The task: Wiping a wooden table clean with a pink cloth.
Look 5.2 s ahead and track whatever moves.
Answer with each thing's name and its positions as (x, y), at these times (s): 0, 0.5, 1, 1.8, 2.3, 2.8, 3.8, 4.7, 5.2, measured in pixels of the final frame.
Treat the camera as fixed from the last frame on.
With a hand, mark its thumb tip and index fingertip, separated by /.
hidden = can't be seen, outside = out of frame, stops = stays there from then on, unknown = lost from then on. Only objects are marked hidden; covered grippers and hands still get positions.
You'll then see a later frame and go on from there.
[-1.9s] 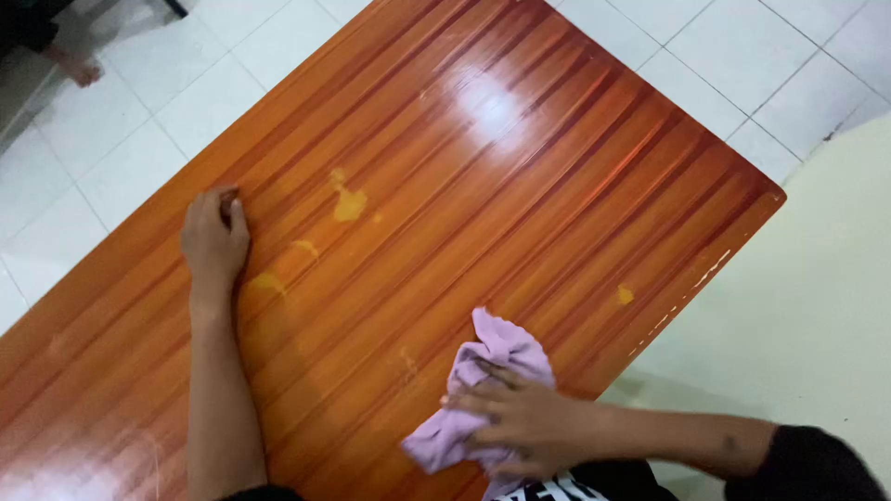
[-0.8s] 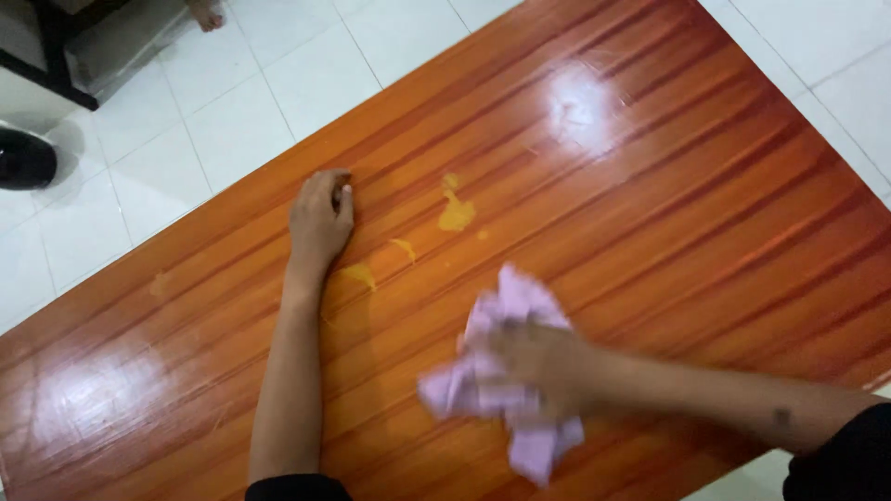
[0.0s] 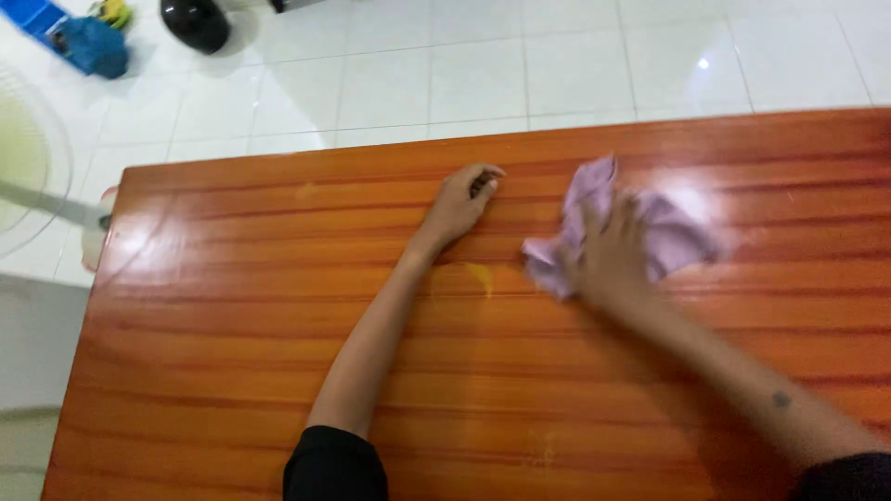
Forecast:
pink cloth: (613, 234) (478, 251) (421, 250) (289, 390) (326, 401) (364, 379) (490, 392) (496, 378) (498, 402)
left hand: (495, 184)/(502, 172) (313, 292)/(316, 279) (205, 309)/(206, 303) (133, 325)/(131, 318) (138, 328)/(137, 322) (154, 317)/(151, 311) (348, 278)/(353, 275) outside unknown
right hand: (541, 248)/(565, 202) (442, 270)/(436, 240) (379, 292)/(386, 251) (297, 429)/(266, 417) (356, 441)/(301, 431) (353, 438)/(349, 402) (466, 456)/(442, 414) (461, 422)/(451, 397) (462, 445)/(451, 407)

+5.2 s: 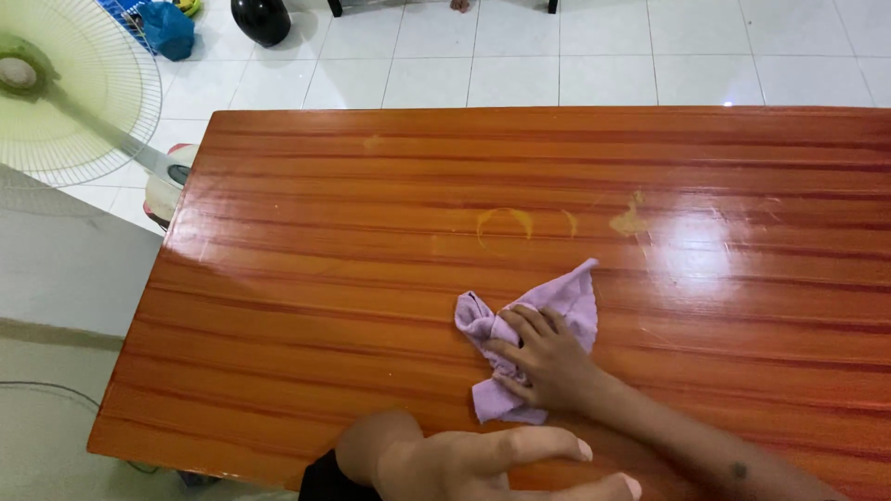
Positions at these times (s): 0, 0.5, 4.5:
pink cloth: (532, 341) (559, 296) (530, 346)
right hand: (495, 376)/(487, 342) (519, 313)/(522, 290) (490, 385)/(485, 356)

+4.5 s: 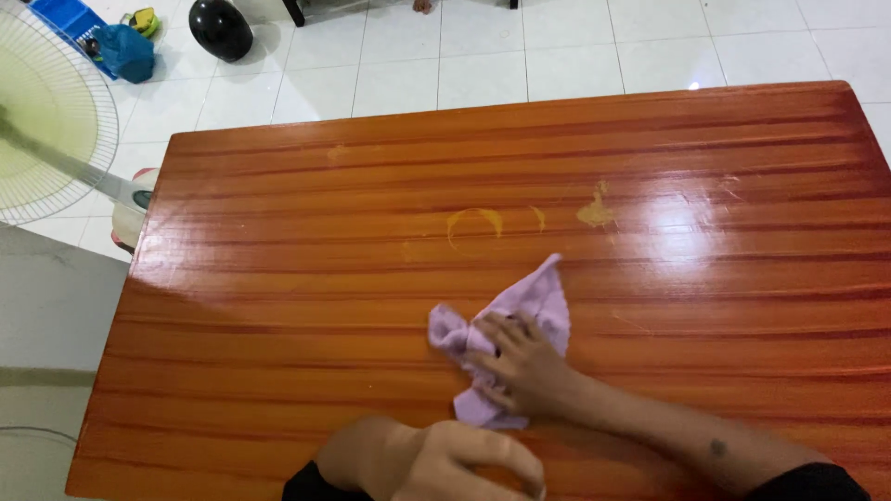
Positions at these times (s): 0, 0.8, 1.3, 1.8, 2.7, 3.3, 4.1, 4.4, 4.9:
pink cloth: (508, 341) (557, 271) (561, 263) (522, 270) (480, 314) (528, 264) (477, 327) (508, 275) (505, 281)
left hand: outside (367, 241)/(361, 247) (353, 237)/(365, 239) (362, 244)/(379, 252) (390, 254)/(392, 255) stops
right hand: (473, 384)/(465, 356) (502, 303)/(510, 266) (512, 299)/(520, 255) (491, 301)/(484, 262) (471, 352)/(458, 313) (501, 286)/(509, 248) (462, 369)/(451, 342) (479, 314)/(478, 280) (484, 323)/(470, 278)

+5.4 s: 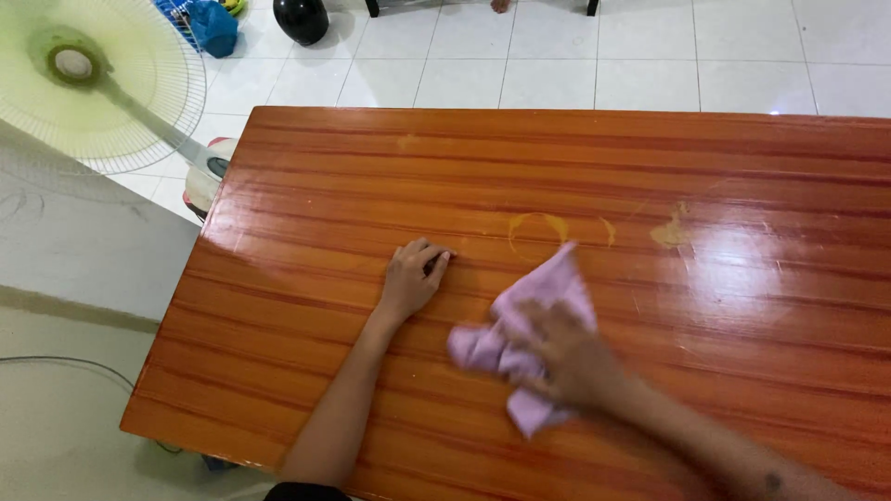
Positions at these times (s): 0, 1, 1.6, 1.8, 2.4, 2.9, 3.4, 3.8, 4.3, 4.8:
pink cloth: (532, 337) (508, 370) (615, 264) (617, 256) (615, 261) (533, 325) (532, 307) (539, 303) (541, 305) (525, 303)
left hand: (447, 255)/(450, 254) (448, 259)/(448, 257) (454, 269)/(459, 270) (456, 275)/(466, 271) (466, 288)/(468, 271) (472, 291)/(476, 276) (489, 304)/(495, 287) (498, 307)/(501, 289) (509, 303)/(514, 283) (482, 297)/(484, 265)
right hand: (513, 377)/(504, 327) (497, 420)/(477, 374) (577, 283)/(588, 239) (581, 270)/(592, 228) (578, 277)/(584, 251) (501, 351)/(492, 318) (498, 323)/(513, 282) (508, 328)/(516, 271) (520, 301)/(524, 280) (491, 317)/(497, 284)

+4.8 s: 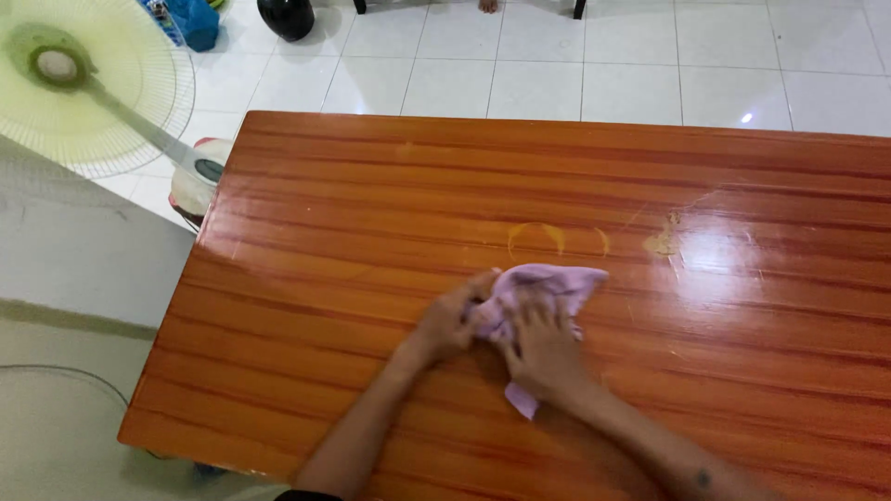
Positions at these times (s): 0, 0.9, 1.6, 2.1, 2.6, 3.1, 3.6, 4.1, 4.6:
pink cloth: (533, 317) (451, 337) (395, 338) (378, 398) (372, 366) (346, 306) (352, 279) (539, 228) (816, 373)
left hand: (491, 311)/(493, 279) (283, 245)/(293, 239) (301, 247)/(312, 243) (276, 241)/(283, 235) (252, 245)/(265, 232) (243, 255)/(259, 237) (232, 265)/(246, 245) (319, 243)/(323, 239) (424, 226)/(415, 225)
right hand: (497, 330)/(503, 296) (432, 365)/(411, 328) (381, 370)/(357, 330) (388, 438)/(343, 420) (368, 398)/(339, 371) (345, 333)/(337, 308) (343, 331)/(342, 282) (512, 254)/(524, 218) (734, 349)/(770, 335)

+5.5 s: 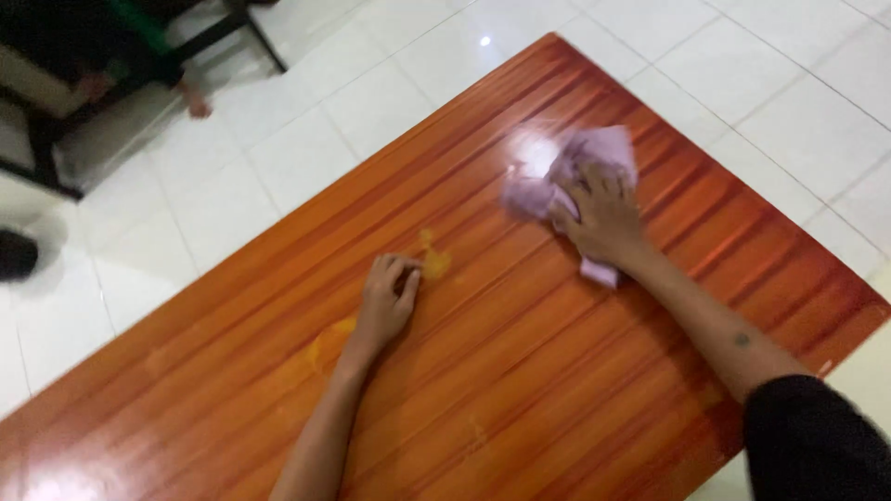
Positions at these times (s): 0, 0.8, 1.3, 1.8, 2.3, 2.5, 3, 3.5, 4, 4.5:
pink cloth: (582, 192) (461, 305) (448, 300) (456, 308) (469, 310) (479, 311) (481, 325) (368, 362) (549, 433) (438, 452)
left hand: (417, 271)/(422, 270) (410, 269)/(415, 264) (415, 271)/(417, 264) (430, 292)/(432, 252) (457, 316)/(450, 255) (469, 322)/(459, 261) (496, 312)/(470, 274) (372, 353)/(372, 331) (578, 462)/(587, 418) (463, 459)/(453, 424)
right hand: (541, 221)/(546, 185) (438, 332)/(440, 306) (427, 324)/(431, 297) (437, 331)/(435, 297) (458, 287)/(455, 270) (469, 273)/(465, 266) (486, 259)/(479, 246) (468, 225)/(473, 222) (455, 228)/(463, 233) (414, 301)/(412, 306)

